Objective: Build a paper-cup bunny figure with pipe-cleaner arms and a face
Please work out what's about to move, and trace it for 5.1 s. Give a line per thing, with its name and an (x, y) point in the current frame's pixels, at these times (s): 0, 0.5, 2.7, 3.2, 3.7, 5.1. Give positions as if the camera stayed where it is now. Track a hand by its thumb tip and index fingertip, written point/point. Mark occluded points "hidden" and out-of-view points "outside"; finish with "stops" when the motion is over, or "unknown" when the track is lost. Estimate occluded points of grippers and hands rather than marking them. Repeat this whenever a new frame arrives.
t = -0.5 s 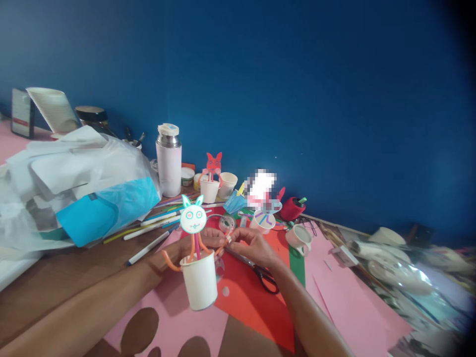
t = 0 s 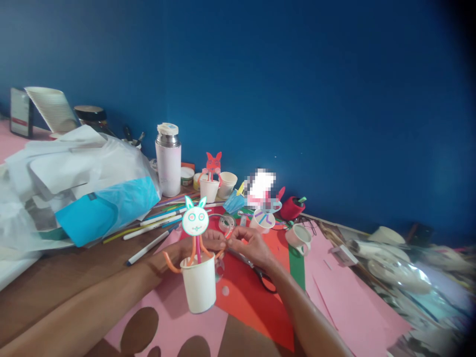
left hand: (220, 234)/(225, 252) (224, 239)/(227, 252) (224, 243)/(226, 246) (229, 257)/(231, 252) (222, 231)/(232, 243) (222, 244)/(227, 247)

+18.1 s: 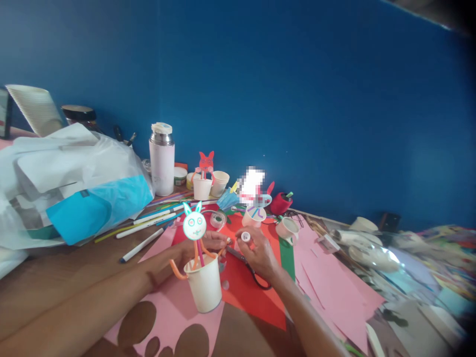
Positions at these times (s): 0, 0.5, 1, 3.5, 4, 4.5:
white glue stick: (245, 237) (241, 245) (244, 245) hidden (257, 248) (257, 248)
right hand: (242, 240)/(237, 239) (234, 245)/(231, 245) (236, 244)/(233, 245) (246, 242)/(247, 241) (259, 233)/(255, 236) (232, 275)/(227, 277)

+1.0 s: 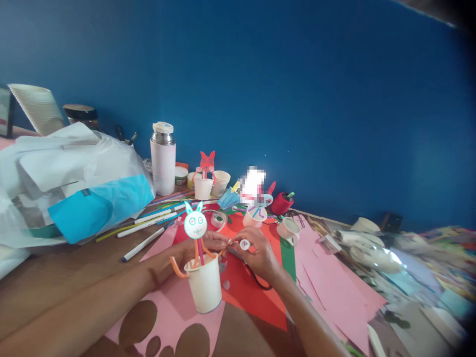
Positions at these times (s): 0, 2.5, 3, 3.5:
white glue stick: (245, 245) hidden (257, 248) (257, 248)
right hand: (236, 243)/(234, 245) (247, 242)/(248, 241) (259, 233)/(256, 236) (232, 274)/(228, 276)

